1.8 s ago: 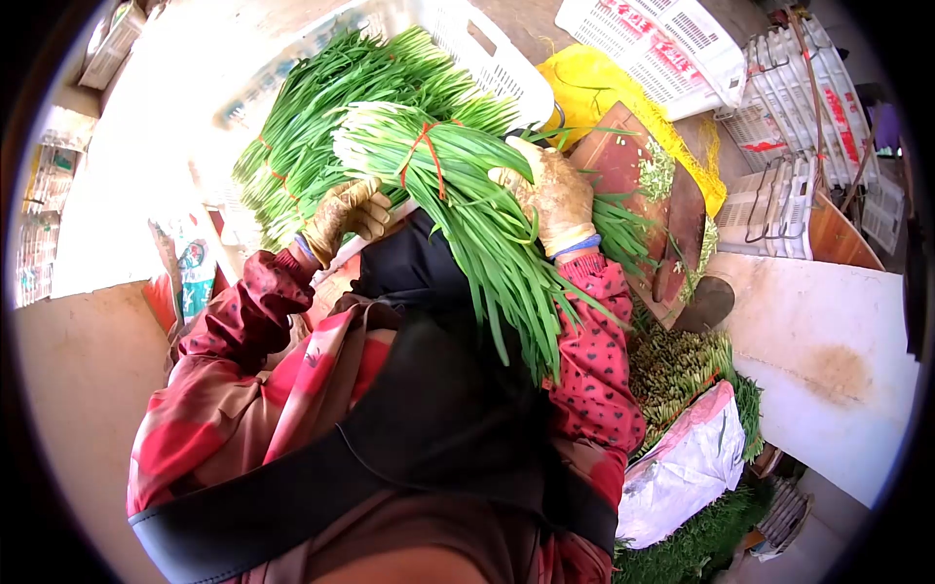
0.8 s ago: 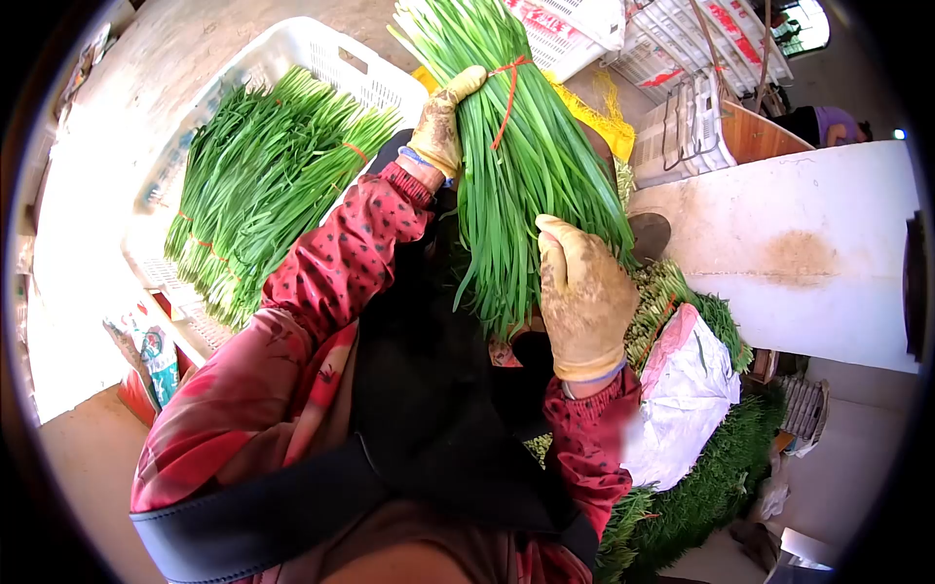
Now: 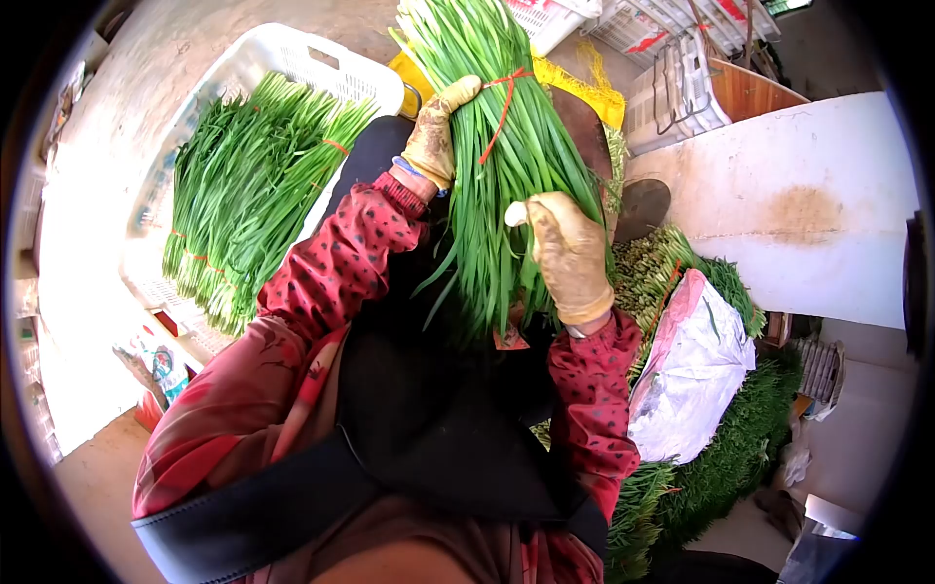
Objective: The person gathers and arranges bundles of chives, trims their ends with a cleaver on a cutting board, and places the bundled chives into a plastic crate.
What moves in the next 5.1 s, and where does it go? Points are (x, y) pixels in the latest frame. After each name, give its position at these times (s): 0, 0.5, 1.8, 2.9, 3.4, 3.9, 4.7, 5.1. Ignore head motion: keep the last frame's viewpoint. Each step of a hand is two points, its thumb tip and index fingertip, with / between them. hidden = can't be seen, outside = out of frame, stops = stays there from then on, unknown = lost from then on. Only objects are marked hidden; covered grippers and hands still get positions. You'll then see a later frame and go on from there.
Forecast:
chive bundle with red tie: (504, 153) (524, 159) (530, 190) (538, 187) (572, 247) (610, 199) (541, 185) (521, 101)
left hand: (470, 80)/(485, 81) (477, 80)/(490, 79) (549, 113)/(554, 105) (521, 100)/(544, 76) (566, 298)/(643, 308) (517, 183)/(558, 209) (533, 162)/(560, 177) (510, 84)/(529, 89)
right hand: (540, 208)/(534, 216) (514, 247)/(529, 226) (661, 260)/(681, 236) (576, 250)/(626, 202) (636, 276)/(570, 266) (651, 264)/(612, 251) (512, 275)/(513, 247) (525, 324)/(535, 302)

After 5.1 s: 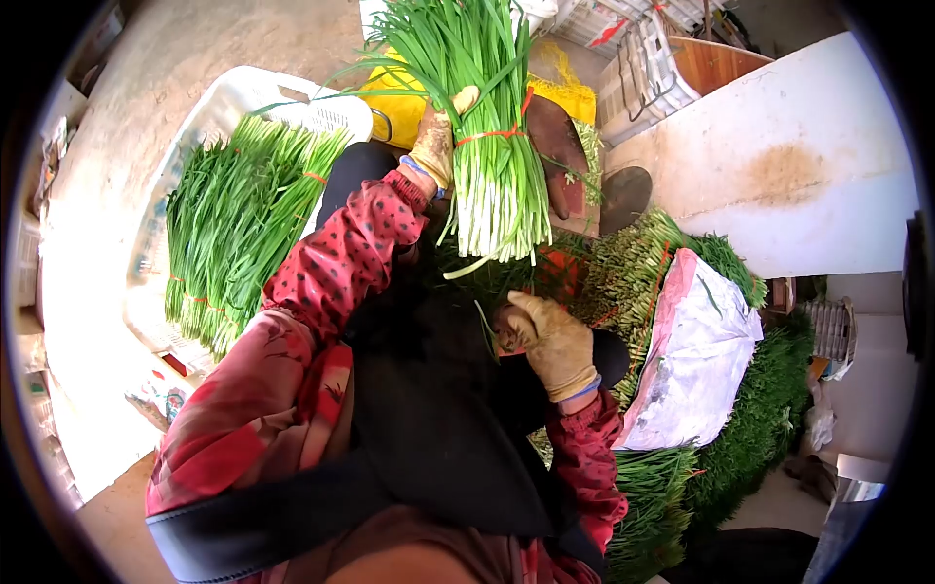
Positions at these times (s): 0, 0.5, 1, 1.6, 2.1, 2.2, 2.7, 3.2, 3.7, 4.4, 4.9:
chive bundle with red tie: (479, 109) (482, 128) (489, 137) (533, 144) (511, 181) (499, 177) (486, 169) (478, 146) (473, 132) (441, 119) (433, 121)
left hand: (466, 95)/(486, 96) (472, 114)/(484, 114) (481, 129)/(492, 127) (511, 124)/(520, 118) (476, 157)/(521, 173) (472, 158)/(514, 170) (472, 158)/(492, 160) (464, 138)/(479, 142) (460, 128)/(470, 125) (432, 105)/(447, 107) (453, 161)/(466, 144)
right hand: (513, 324)/(519, 302) (491, 255)/(502, 255) (498, 247)/(510, 251) (534, 206)/(535, 171) (539, 244)/(530, 225) (543, 253)/(549, 234) (517, 320)/(518, 309) (498, 360)/(501, 358) (481, 313)/(482, 310) (488, 347)/(490, 342) (536, 268)/(529, 262)

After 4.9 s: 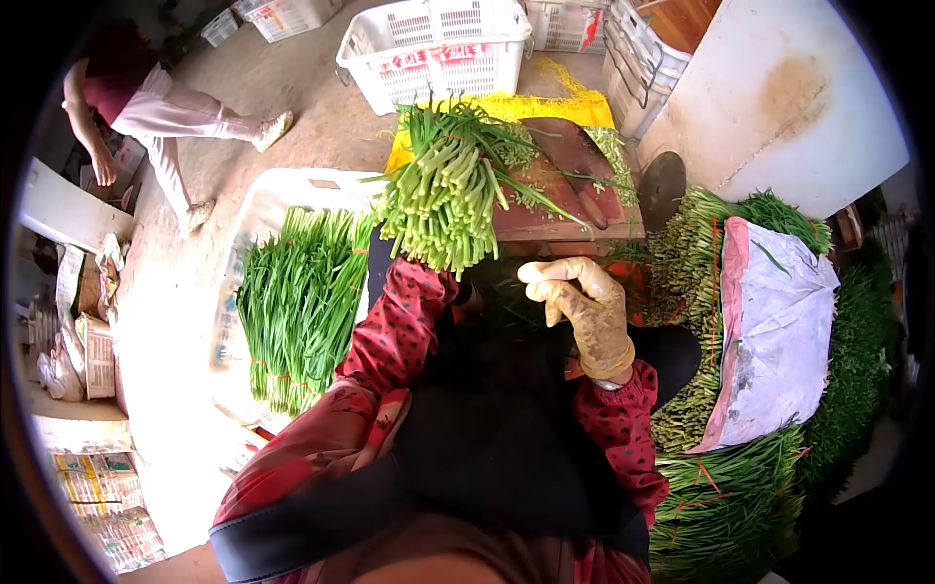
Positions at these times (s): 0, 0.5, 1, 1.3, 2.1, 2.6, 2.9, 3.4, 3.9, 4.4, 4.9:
chive bundle with red tie: (443, 175) (446, 158) (456, 137) (453, 138) (458, 128) (486, 155) (486, 159) (484, 154) (473, 168) (468, 176) (465, 175)
large dark cleaver: (568, 156) (568, 156) (568, 156) (568, 156) (568, 156) (568, 156) (574, 152) (567, 162) (603, 142) (587, 173) (575, 174)
left hand: (472, 206)/(481, 187) (447, 177)/(471, 164) (444, 139)/(475, 132) (426, 139)/(461, 132) (430, 121)/(459, 117) (525, 198)/(502, 167) (537, 201)/(554, 139) (528, 181)/(527, 123) (529, 201)/(545, 153) (533, 204)/(538, 157) (539, 198)/(539, 170)
right hand: (544, 281)/(539, 278) (528, 313)/(514, 283) (541, 190)/(554, 146) (529, 281)/(518, 276) (556, 370)/(565, 354) (582, 215)/(597, 197) (580, 210)/(588, 188) (568, 218)/(575, 210) (584, 228)/(594, 211) (584, 236)/(591, 224) (576, 232)/(581, 228)

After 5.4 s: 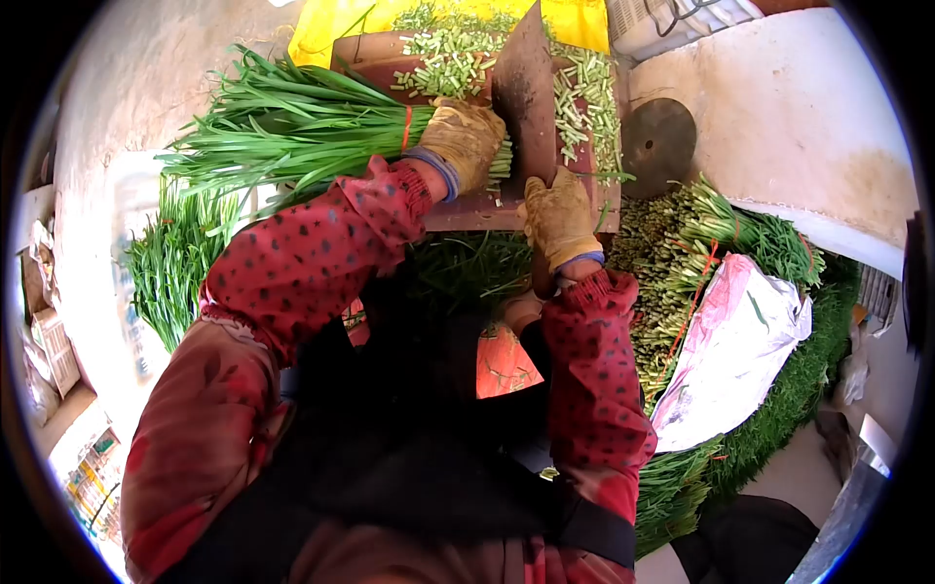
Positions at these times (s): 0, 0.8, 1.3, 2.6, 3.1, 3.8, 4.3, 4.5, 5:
chive bundle with red tie: (358, 134) (309, 146) (503, 296) (161, 423) (126, 366) (201, 269) (196, 292) (197, 292) (214, 296)
large dark cleaver: (527, 102) (529, 94) hidden (548, 95) stops
left hand: (477, 166)/(481, 125) (407, 188)/(440, 102) unknown
right hand: (518, 199)/(532, 194) (533, 174)/(563, 138) (616, 318)/(646, 179) (208, 412)/(202, 334) (244, 366)/(248, 326) (288, 319)/(287, 313) (191, 265)/(207, 261) (163, 252)/(164, 242) (203, 236)/(211, 216)

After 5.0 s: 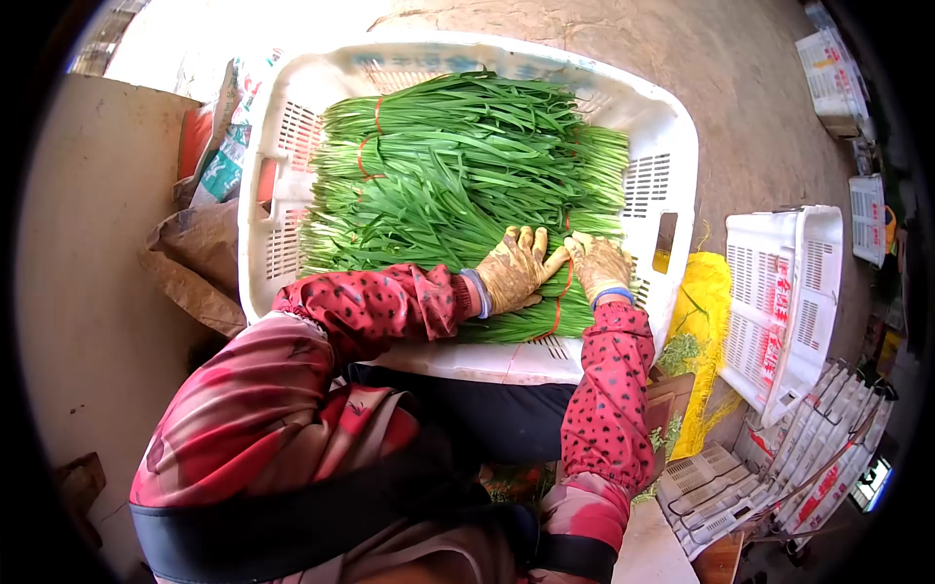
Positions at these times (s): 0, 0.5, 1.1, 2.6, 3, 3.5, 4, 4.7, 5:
chive bundle with red tie: (489, 241) (494, 258) (478, 263) hidden hidden hidden hidden hidden hidden
chive bundle with red tie: hidden hidden hidden hidden hidden hidden (296, 574) (325, 582) (322, 570)
chive bundle with red tie: hidden hidden hidden hidden hidden hidden (309, 564) (360, 569) (360, 569)
left hand: (536, 296)/(567, 247) (301, 180)/(304, 168) (367, 190)/(381, 167) outside outside (412, 579)/outside (413, 574)/outside stops
right hand: (567, 242)/(579, 235) (573, 242)/(591, 218) (469, 270)/(471, 227) (412, 575)/(423, 573) (365, 552)/(358, 558) (313, 583)/outside (305, 569)/(290, 571) (323, 557)/(321, 561) outside

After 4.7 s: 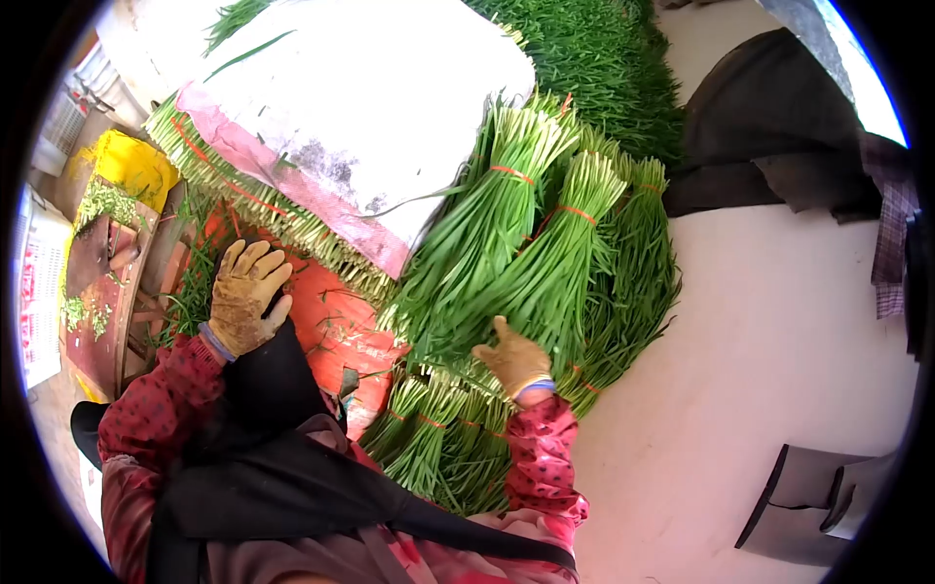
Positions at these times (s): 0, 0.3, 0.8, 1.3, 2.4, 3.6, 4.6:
chive bundle with red tie: (555, 266) (563, 252) (560, 258) (122, 329) (96, 310) (81, 343) (87, 344)
left hand: (283, 302)/(284, 269) (278, 297)/(279, 266) (247, 297)/(262, 272) (69, 355)/(114, 334) (84, 370)/(83, 342) (86, 397)/(76, 376) (86, 396)/(79, 370)
right hand: (484, 341)/(513, 313) (564, 229)/(608, 229) (551, 274)/(595, 230) (133, 390)/(105, 365) (108, 354)/(111, 328) (52, 317)/(52, 303) (50, 278)/(50, 269)

